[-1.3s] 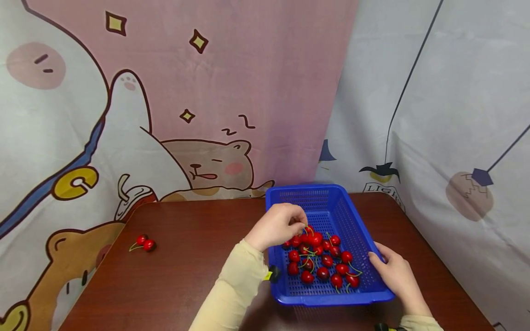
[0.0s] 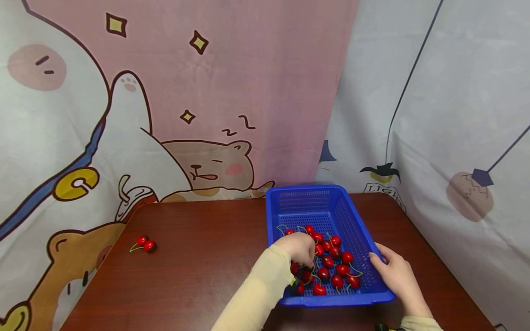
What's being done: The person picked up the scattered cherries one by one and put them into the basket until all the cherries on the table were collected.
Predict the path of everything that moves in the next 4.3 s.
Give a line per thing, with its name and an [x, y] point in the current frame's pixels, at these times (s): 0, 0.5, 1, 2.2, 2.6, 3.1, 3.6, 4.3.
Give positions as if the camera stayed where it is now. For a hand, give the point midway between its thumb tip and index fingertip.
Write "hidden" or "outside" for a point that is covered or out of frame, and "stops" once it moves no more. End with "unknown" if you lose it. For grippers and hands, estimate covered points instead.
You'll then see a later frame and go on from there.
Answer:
left hand: [311, 265] [321, 245] [287, 209] [228, 221] [192, 227] [144, 240] [133, 247] [139, 257]

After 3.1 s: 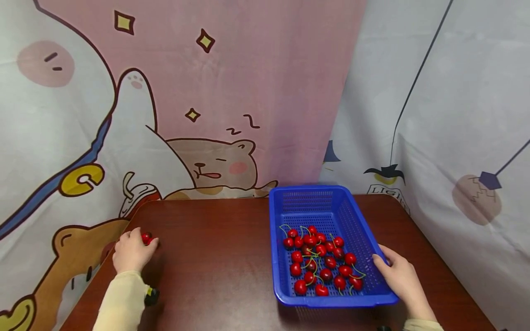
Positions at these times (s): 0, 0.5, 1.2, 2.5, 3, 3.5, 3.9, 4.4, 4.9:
pair of red cherries: [147, 239] [147, 239] [151, 241] [186, 226] [228, 213] [268, 210] [309, 226] [332, 234] [335, 244]
left hand: [148, 237] [137, 244] [142, 254] [174, 237] [214, 222] [255, 218] [294, 226] [316, 232] [321, 240]

